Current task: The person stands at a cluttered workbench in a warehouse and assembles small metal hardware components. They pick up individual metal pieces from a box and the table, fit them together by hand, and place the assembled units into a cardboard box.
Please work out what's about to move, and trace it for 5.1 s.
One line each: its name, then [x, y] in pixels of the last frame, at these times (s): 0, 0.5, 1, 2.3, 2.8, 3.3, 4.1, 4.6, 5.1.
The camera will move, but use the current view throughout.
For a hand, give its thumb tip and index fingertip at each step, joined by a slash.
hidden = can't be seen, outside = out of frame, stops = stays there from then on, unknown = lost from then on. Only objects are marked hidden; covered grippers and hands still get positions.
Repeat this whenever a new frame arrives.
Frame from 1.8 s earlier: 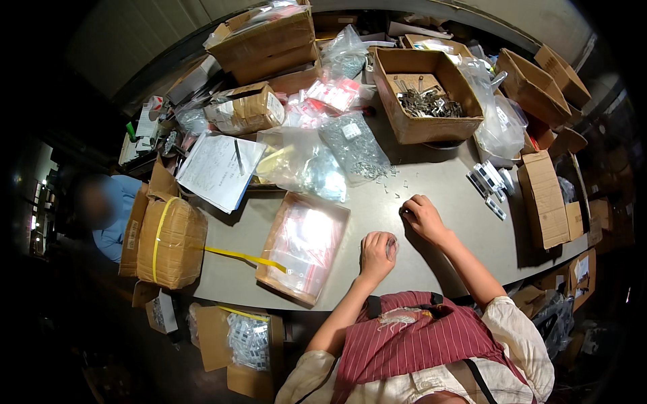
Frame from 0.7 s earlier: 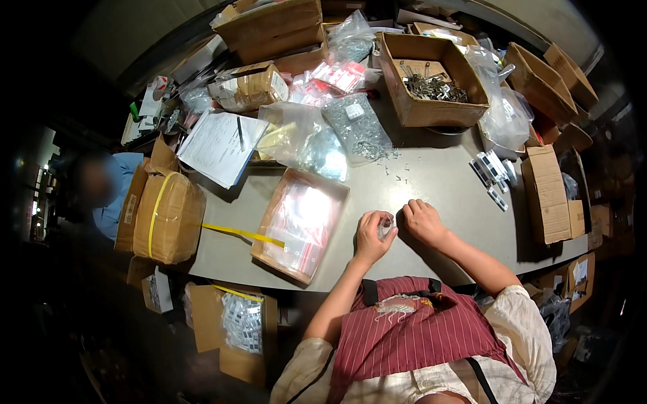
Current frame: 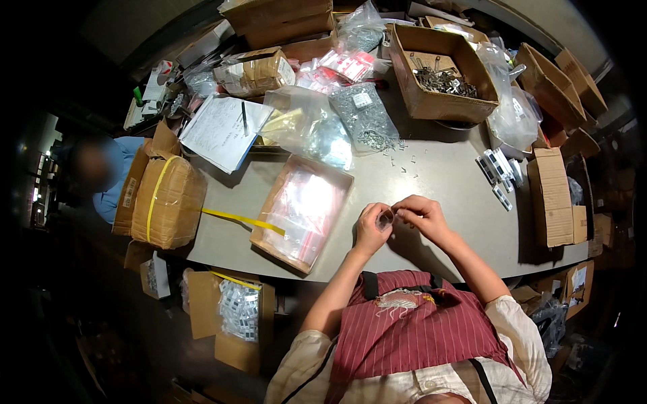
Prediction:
small clear zip bag: [384, 219] [342, 216] [351, 236] [399, 233] [386, 237] [389, 237] [406, 236] stops
slotted silver metal bracket: [502, 198] [502, 198] [502, 198] [502, 198] [502, 198] [494, 196] [469, 236] [471, 250] [466, 253]
slotted silver metal bracket: hidden hidden hidden [486, 168] [492, 171] [468, 192] [430, 232] [435, 233] [431, 239]
left hand: [391, 219]/[387, 213] [361, 220]/[360, 204] [338, 215]/[346, 204] [408, 233]/[408, 222] [396, 235]/[395, 226] [400, 238]/[400, 228] [423, 233]/[420, 229] [424, 239]/[423, 233] [420, 239]/[418, 233]
right hand: [401, 213]/[396, 209] [385, 222]/[391, 214] [381, 234]/[386, 230] [481, 181]/[486, 169] [491, 174]/[496, 169] [469, 200]/[470, 190] [428, 245]/[433, 233] [437, 241]/[432, 240] [430, 249]/[425, 246]

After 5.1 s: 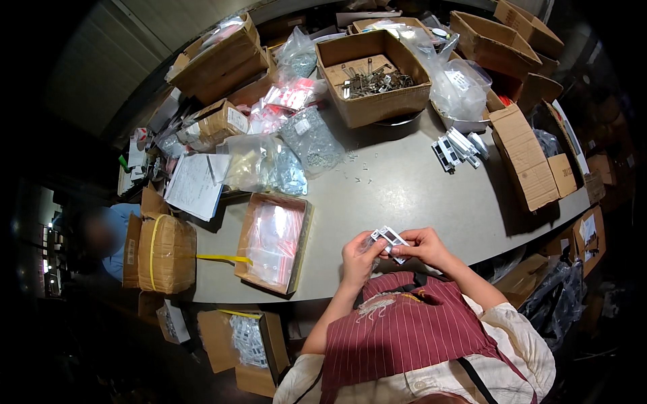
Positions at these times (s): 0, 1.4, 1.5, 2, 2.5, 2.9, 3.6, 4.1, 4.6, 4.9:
small clear zip bag: [369, 245] [381, 250] [381, 252] [375, 241] [378, 245] [381, 248] [388, 257] stops
slotted silver metal bracket: [389, 247] [383, 247] [382, 249] [375, 233] [375, 240] [377, 243] [385, 250] hidden hidden hidden
slotted silver metal bracket: [395, 238] [385, 244] [384, 247] [376, 228] [375, 235] hidden hidden hidden hidden hidden
left hand: [384, 241]/[383, 236] [392, 261]/[387, 260] [394, 259]/[392, 260] [386, 238]/[388, 243] [385, 244]/[392, 242] [392, 248]/[397, 246] [399, 250]/[404, 250] [397, 252]/[402, 242] stops
right hand: [395, 248]/[391, 247] [397, 251]/[402, 244] [396, 252]/[399, 244] [378, 218]/[377, 212] [379, 233]/[377, 226] [382, 236]/[383, 228] [392, 240]/[394, 234] [393, 255]/[385, 245] [401, 256]/[390, 244] [403, 259]/[391, 250]

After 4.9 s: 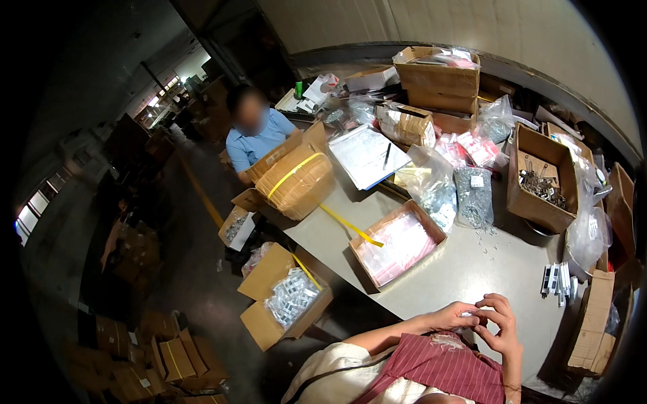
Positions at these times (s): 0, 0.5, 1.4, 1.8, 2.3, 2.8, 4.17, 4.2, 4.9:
small clear zip bag: [468, 318] [478, 308] [478, 316] [474, 318] [463, 310] [434, 297] [283, 297] [283, 297] hidden
slotted silver metal bracket: hidden [479, 307] hidden hidden hidden [434, 299] hidden hidden hidden
left hand: [477, 322]/[484, 319] [474, 307]/[480, 301] [470, 308]/[469, 305] [470, 309]/[468, 306] [462, 296]/[460, 294] [437, 302]/[445, 302] [282, 293]/[283, 288] [282, 293]/[283, 288] [299, 286]/[306, 284]
right hand: [478, 328]/[477, 316] [488, 310]/[490, 307] [475, 315]/[479, 311] [473, 316]/[476, 314] [471, 322]/[474, 321] [460, 294]/[458, 297] [448, 295]/[448, 291] stops

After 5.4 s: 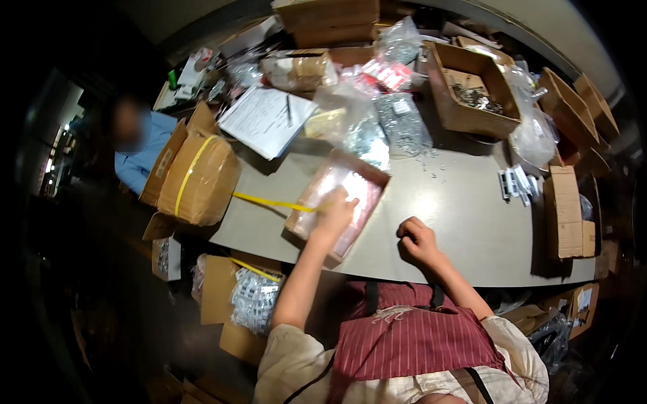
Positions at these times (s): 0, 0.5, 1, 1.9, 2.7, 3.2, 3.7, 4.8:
small clear zip bag: [333, 207] [367, 209] [421, 235] [427, 238] [422, 245] [420, 220] stops
pinch of small screws: hidden hidden hidden hidden hidden [436, 178] [430, 180] [437, 212]
left hand: [354, 201]/[346, 197] [370, 204]/[362, 207] [419, 234]/[419, 230] [425, 241]/[420, 234] [416, 250]/[424, 233] [421, 223]/[424, 211] stops
right hand: [407, 237]/[404, 234] [394, 222]/[393, 210] [430, 235]/[429, 226] [448, 242]/[448, 227] [437, 271]/[423, 251] [446, 189]/[437, 174] [441, 185]/[431, 176] [441, 221]/[441, 213]

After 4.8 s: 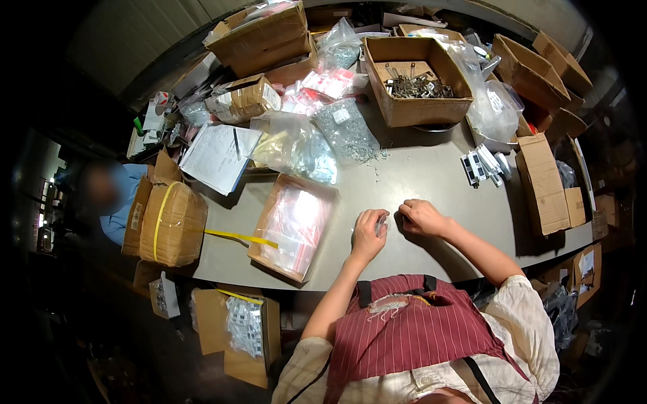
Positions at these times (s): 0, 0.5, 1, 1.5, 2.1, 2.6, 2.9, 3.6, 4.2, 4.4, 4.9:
bunch of silver metal brackets: [473, 168] [473, 168] [473, 168] [471, 162] [459, 177] [441, 202] stops
bunch of silver metal brackets: [489, 163] [489, 163] [489, 163] [489, 163] [489, 163] [489, 163] [489, 163] [481, 163] [474, 193] [476, 193] [477, 198]
pinch of small screws: [401, 213] [387, 214] hidden hidden hidden hidden hidden hidden hidden hidden hidden
right hand: [407, 221]/[405, 213] [397, 216]/[387, 206] [395, 226]/[396, 219] [465, 170]/[474, 157] [464, 179]/[469, 170] [455, 183]/[457, 176] [463, 170]/[468, 154] [480, 170]/[483, 150] [469, 190]/[477, 177] [476, 190]/[483, 175] [470, 186]/[480, 188]

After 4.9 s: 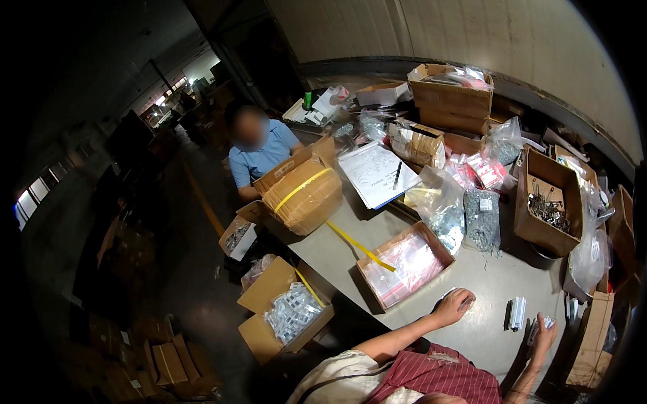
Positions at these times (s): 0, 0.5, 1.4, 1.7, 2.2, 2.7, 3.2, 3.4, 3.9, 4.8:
small clear zip bag: [463, 298] [461, 297] [461, 294] [460, 295] [478, 314] [469, 311] [469, 321] [464, 324] [448, 318] [452, 317]
slotted silver metal bracket: hidden hidden hidden hidden [490, 323] [484, 323] [478, 323] [476, 326] [459, 323] [465, 321]
slotted silver metal bracket: hidden hidden hidden hidden [497, 307] [490, 312] [484, 317] [482, 320] [463, 321] [473, 325]
left hand: [468, 304]/[470, 298] [469, 304]/[471, 298] [471, 301]/[472, 296] [469, 303]/[471, 297] [483, 319]/[486, 310] [478, 315]/[479, 309] [477, 318]/[480, 315] [478, 321]/[479, 319] [464, 317]/[463, 316] [465, 315]/[468, 312]
right hand: [541, 317]/[546, 322] [548, 320]/[547, 320] [550, 303]/[554, 299] [553, 302]/[556, 298] [493, 304]/[495, 301] [474, 304]/[475, 300] [482, 319]/[484, 308] [482, 326]/[483, 311] [467, 322]/[467, 310] [477, 312]/[474, 304]

